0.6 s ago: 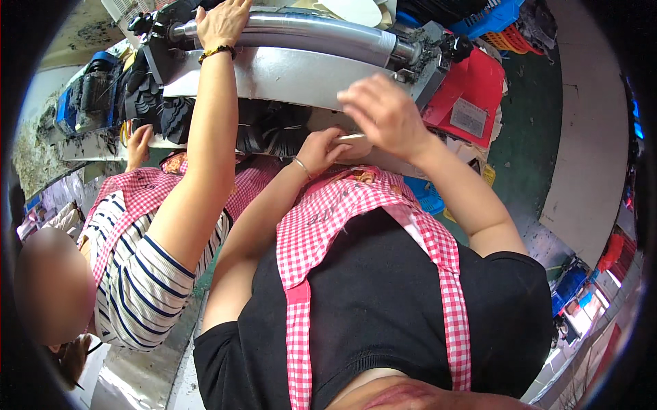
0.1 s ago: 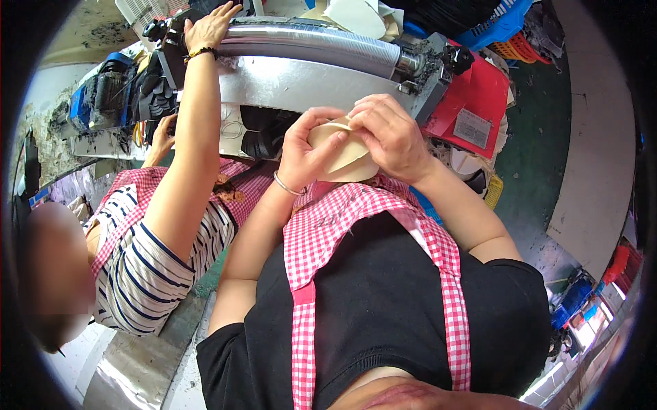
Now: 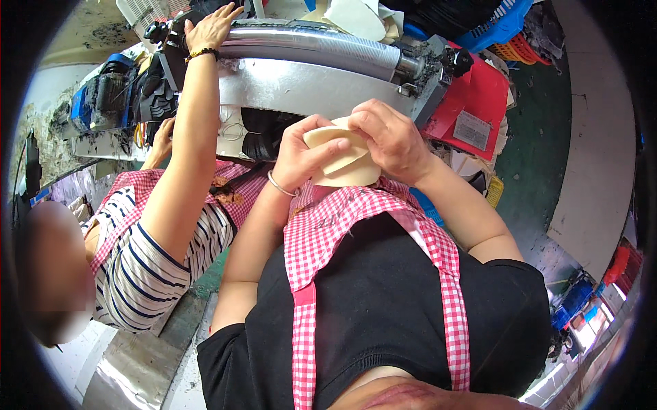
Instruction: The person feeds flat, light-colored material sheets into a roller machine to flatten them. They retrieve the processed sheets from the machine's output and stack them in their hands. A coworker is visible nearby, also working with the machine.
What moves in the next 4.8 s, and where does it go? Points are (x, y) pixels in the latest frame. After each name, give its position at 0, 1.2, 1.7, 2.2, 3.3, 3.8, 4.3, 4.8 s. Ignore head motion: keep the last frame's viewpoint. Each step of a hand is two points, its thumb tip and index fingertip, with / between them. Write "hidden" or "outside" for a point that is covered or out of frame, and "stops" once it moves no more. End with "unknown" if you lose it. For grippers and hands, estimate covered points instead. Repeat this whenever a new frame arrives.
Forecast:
small stack of cream sheets: (344, 154) (323, 95) (319, 78) (332, 82) hidden hidden hidden hidden
stack of white and cream oval sheets: (350, 151) (350, 151) (350, 151) (359, 156) (352, 152) (326, 126) (324, 124) (343, 153)
left hand: (343, 141)/(342, 130) (315, 86)/(312, 88) (306, 72)/(301, 76) (351, 170)/(350, 137) (335, 121)/(332, 112) (319, 116)/(320, 101) (309, 121)/(304, 114) (330, 138)/(326, 132)
right hand: (359, 130)/(353, 120) (333, 20)/(332, 22) (329, 33)/(328, 28) (347, 89)/(348, 87) (349, 105)/(341, 94) (344, 23)/(339, 22) (387, 50)/(387, 26) (451, 77)/(457, 45)

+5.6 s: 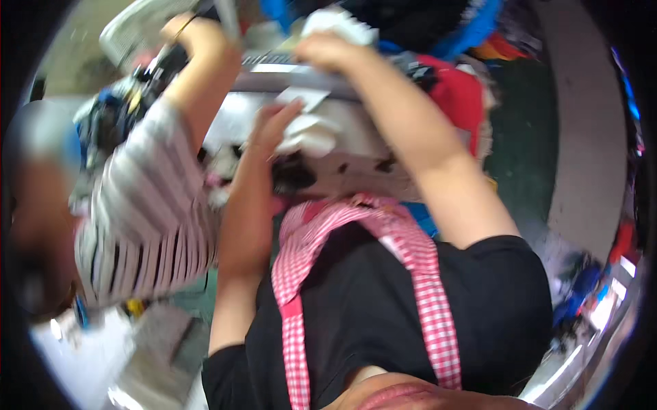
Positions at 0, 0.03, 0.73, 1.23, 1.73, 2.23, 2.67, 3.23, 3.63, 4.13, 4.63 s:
stack of white and cream oval sheets: (308, 133) (312, 131) (291, 123) (292, 167) (298, 148) (299, 145) (293, 153) (289, 110) (286, 167) hidden hidden
left hand: (298, 101)/(302, 117) (298, 109)/(301, 116) (285, 98)/(284, 104) (285, 169)/(285, 150) (298, 143)/(299, 142) (298, 141)/(295, 122) (289, 148)/(289, 145) (290, 111)/(283, 105) (280, 163)/(282, 159) (279, 120)/(275, 119) (298, 163)/(297, 155)
right hand: (308, 63)/(303, 64) (308, 64)/(303, 63) (286, 67)/(282, 66) (312, 117)/(312, 112) (310, 126)/(305, 112) (304, 59)/(299, 54) (292, 125)/(293, 111) (302, 61)/(288, 62) (317, 113)/(316, 109) (302, 58)/(297, 56) (319, 114)/(320, 109)

